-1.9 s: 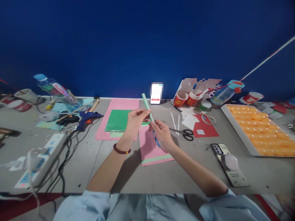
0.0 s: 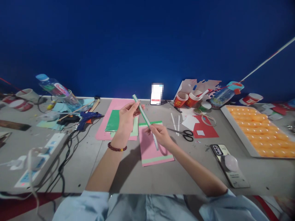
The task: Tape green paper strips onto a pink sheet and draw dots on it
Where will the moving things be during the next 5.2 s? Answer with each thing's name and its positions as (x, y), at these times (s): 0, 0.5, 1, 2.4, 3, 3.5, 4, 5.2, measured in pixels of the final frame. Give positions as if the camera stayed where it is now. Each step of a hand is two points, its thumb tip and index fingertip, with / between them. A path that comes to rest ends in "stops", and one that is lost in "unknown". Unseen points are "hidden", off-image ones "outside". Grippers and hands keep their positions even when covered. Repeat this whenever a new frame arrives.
left hand: (131, 104)/(132, 105) (125, 101)/(125, 104) (122, 100)/(121, 100) (129, 104)/(132, 104) (127, 103)/(130, 104) (125, 101)/(128, 103) (122, 100)/(125, 103) (119, 99)/(120, 100)

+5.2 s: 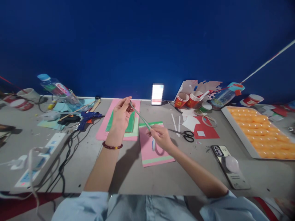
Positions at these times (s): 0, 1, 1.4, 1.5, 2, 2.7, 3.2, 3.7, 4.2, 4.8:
green paper strip: (141, 116) (150, 115) (152, 113) (153, 111) (154, 112) (153, 113) (151, 115) (150, 118) (146, 120) (143, 123)
double-sided tape roll: (154, 144) (149, 139) (150, 140) (150, 140) (146, 148) (145, 149) (147, 149) (150, 141) (150, 135) (150, 138)
left hand: (120, 99)/(121, 100) (144, 127)/(137, 130) (145, 128)/(139, 132) (145, 129)/(140, 133) (144, 132)/(137, 133) (144, 129)/(140, 131) (145, 131)/(136, 129) (144, 132)/(137, 131) (142, 127)/(140, 130) (141, 131)/(140, 132)
right hand: (142, 131)/(137, 138) (144, 136)/(138, 136) (144, 140)/(138, 132) (143, 141)/(137, 132) (139, 150)/(131, 141) (138, 151)/(141, 128) (137, 151)/(141, 138) (142, 150)/(141, 146) (145, 139)/(142, 145) (145, 140)/(143, 144)

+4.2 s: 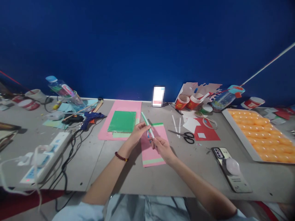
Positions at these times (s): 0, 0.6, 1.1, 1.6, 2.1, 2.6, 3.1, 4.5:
double-sided tape roll: (150, 136) (150, 138) (151, 142) (154, 142) (153, 146) (152, 144) (153, 146) (153, 147)
black-handled scissors: (184, 136) (184, 136) (184, 136) (184, 136) (183, 136) (187, 138) (172, 143) (164, 142)
left hand: (142, 128)/(140, 131) (142, 131)/(140, 132) (144, 134)/(142, 136) (146, 135)/(143, 138) (144, 137)/(142, 139) (144, 137)/(142, 139) (145, 139)/(143, 141) (146, 140)/(144, 141)
right hand: (145, 140)/(142, 146) (146, 141)/(143, 145) (147, 141)/(149, 151) (152, 137)/(147, 143) (181, 141)/(178, 139) (182, 145)/(182, 143) (168, 151)/(167, 145) (165, 147)/(161, 143)

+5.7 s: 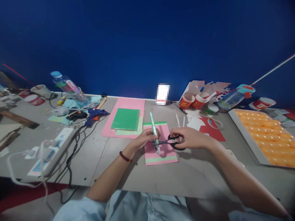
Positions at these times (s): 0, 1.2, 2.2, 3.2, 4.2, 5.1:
green paper strip: (153, 126) (153, 125) (153, 125) (153, 126) (150, 125) (144, 122)
double-sided tape roll: (157, 147) (157, 147) (157, 147) (157, 147) (156, 146) (155, 139)
black-handled scissors: (168, 141) (169, 142) (168, 142) (169, 141) (168, 141) (183, 139)
left hand: (151, 140)/(149, 141) (151, 139)/(148, 141) (151, 139)/(149, 141) (151, 139)/(149, 141) (148, 132)/(148, 136) (142, 126)/(142, 129)
right hand: (168, 147)/(166, 142) (168, 147)/(165, 143) (168, 147)/(165, 144) (169, 147)/(166, 144) (168, 145)/(163, 141) (177, 145)/(180, 147)

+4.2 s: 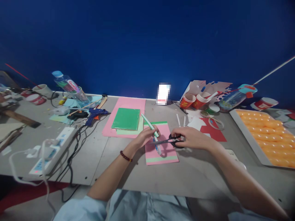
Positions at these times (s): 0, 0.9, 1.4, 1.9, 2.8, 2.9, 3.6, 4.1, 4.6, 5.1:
green paper strip: (150, 125) (145, 122) (147, 122) (148, 123) (158, 130) (160, 133) (155, 130) (152, 131) (147, 127) (146, 125)
double-sided tape roll: (156, 146) (156, 139) (156, 138) (157, 137) (157, 114) stops
black-handled scissors: (169, 141) (184, 139) stops
left hand: (149, 131)/(149, 136) (143, 126)/(142, 129) (147, 128)/(147, 131) (150, 132)/(149, 136) (141, 130)/(144, 124) (142, 130)/(145, 125) (147, 127)/(144, 133) (140, 122)/(137, 125) (131, 118)/(130, 121) (130, 118)/(129, 121)
right hand: (168, 145)/(164, 140) (178, 145)/(180, 147) (162, 146)/(161, 143) (150, 141)/(152, 147) (149, 118)/(146, 128) (148, 130)/(148, 136) (146, 131)/(147, 134) (143, 134)/(145, 137) stops

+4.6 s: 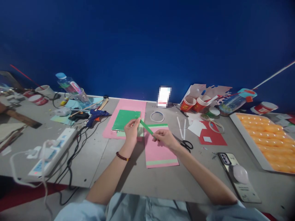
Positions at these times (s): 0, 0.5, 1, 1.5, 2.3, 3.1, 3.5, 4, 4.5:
green paper strip: (147, 129) (147, 127) (147, 127) (147, 127) (150, 133) (159, 145) (156, 140) (158, 141) (160, 141)
left hand: (132, 120)/(131, 123) (131, 120)/(130, 124) (131, 120)/(130, 124) (130, 120)/(129, 123) (138, 123)/(136, 128) (147, 131)/(144, 134) (146, 130)/(143, 134) (147, 130)/(143, 136) (145, 130)/(141, 132)
right hand: (144, 136)/(145, 140) (144, 136)/(146, 140) (145, 135)/(148, 142) (145, 134)/(148, 142) (146, 140)/(142, 142) (147, 137)/(147, 128) (147, 137)/(148, 137) stops

